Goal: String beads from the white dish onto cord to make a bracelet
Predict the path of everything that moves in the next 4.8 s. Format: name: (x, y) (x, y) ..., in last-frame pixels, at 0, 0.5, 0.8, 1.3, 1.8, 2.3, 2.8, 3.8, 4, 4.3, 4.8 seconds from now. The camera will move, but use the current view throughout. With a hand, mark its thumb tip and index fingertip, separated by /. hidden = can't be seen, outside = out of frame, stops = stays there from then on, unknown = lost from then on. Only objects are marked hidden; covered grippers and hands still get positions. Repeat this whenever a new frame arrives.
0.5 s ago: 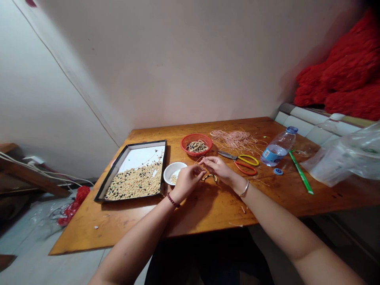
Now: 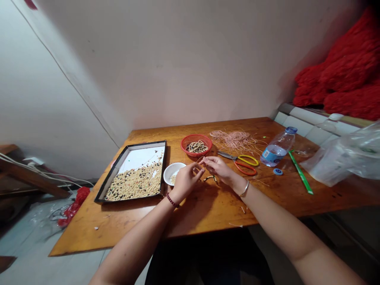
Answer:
beaded bracelet on pink cord: (210, 177) (209, 177) (209, 177) (208, 177) (207, 177) (205, 174) (204, 171) (206, 168) (208, 169) (208, 170) (207, 176)
left hand: (205, 170)/(202, 171) (202, 169)/(203, 169) (202, 167)/(203, 166) (200, 163)/(198, 157) (196, 162)/(199, 166) (190, 160)/(192, 166) (186, 158)/(188, 165) (187, 159)/(188, 164) (185, 158)/(186, 163) (185, 155)/(186, 160) (189, 156)/(189, 162)
right hand: (203, 159)/(199, 165) (202, 159)/(199, 165) (205, 156)/(202, 161) (207, 154)/(203, 160) (207, 154)/(203, 160) (209, 152)/(208, 157) (214, 148)/(212, 155) (223, 143)/(225, 152) (223, 142)/(224, 152) (221, 143)/(223, 152) (212, 151)/(212, 158)

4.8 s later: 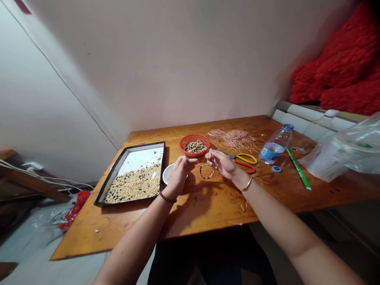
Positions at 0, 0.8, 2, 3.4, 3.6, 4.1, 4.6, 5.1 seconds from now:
beaded bracelet on pink cord: (206, 177) (205, 174) (202, 175) (199, 175) (202, 174) (201, 173) (199, 171) (200, 169)
left hand: (187, 157)/(188, 162) (189, 158)/(187, 162) (186, 157)/(186, 161) (183, 155)/(182, 161) (192, 163)/(193, 165) (195, 165)/(195, 166) (198, 166)/(195, 168) (197, 166)/(193, 165)
right hand: (210, 151)/(210, 158) (212, 148)/(214, 155) (197, 167)/(200, 162) (201, 165)/(206, 171) (201, 160)/(208, 167) (201, 159)/(207, 166) (202, 158)/(205, 165) (202, 156)/(202, 163)

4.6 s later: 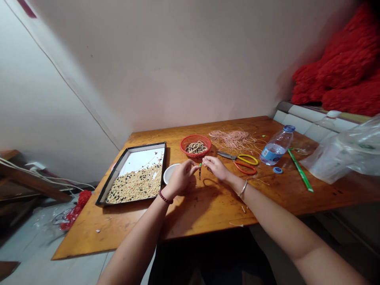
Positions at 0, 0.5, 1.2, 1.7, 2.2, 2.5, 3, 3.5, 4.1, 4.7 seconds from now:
right hand: (202, 159)/(206, 166) (203, 157)/(203, 164) (200, 159)/(200, 167) (200, 158)/(200, 165) (199, 161)/(198, 167) (199, 164)/(198, 165) stops

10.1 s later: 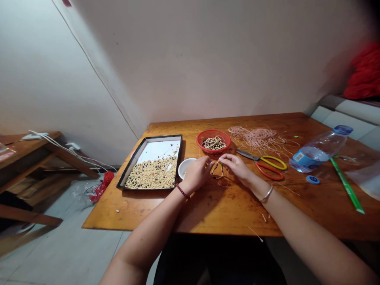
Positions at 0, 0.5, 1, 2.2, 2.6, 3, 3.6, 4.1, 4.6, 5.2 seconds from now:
right hand: (219, 159)/(219, 162) (219, 159)/(219, 164) (218, 160)/(219, 164) (218, 160)/(217, 164) (218, 160)/(220, 165) (215, 167)/(214, 165) (216, 165)/(216, 166) (218, 160)/(219, 162) (221, 159)/(221, 161) (223, 157)/(224, 160)

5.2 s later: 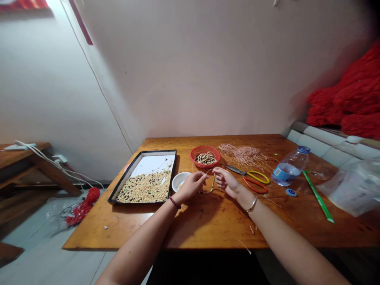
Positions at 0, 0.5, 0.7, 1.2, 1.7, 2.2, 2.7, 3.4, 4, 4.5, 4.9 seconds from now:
beaded bracelet on pink cord: (210, 191) (210, 190) (211, 191) (214, 185) (215, 187) (217, 185) (214, 185) (215, 185) (217, 185) stops
left hand: (208, 175)/(208, 182) (207, 175)/(205, 182) (208, 175)/(207, 181) (206, 175)/(205, 173) (209, 179)/(210, 177) (199, 192)/(199, 192) (218, 216)/(226, 203) (210, 221)/(214, 219) (180, 232)/(188, 225) (211, 198)/(209, 198) (215, 207)/(213, 208)
right hand: (214, 170)/(215, 174) (215, 171)/(214, 174) (218, 170)/(217, 172) (231, 162)/(232, 163) (223, 165)/(224, 167) (222, 166)/(225, 168) (222, 166)/(224, 169) (224, 166)/(225, 168) (236, 162)/(236, 163) (236, 162)/(235, 164) (232, 163)/(233, 165)

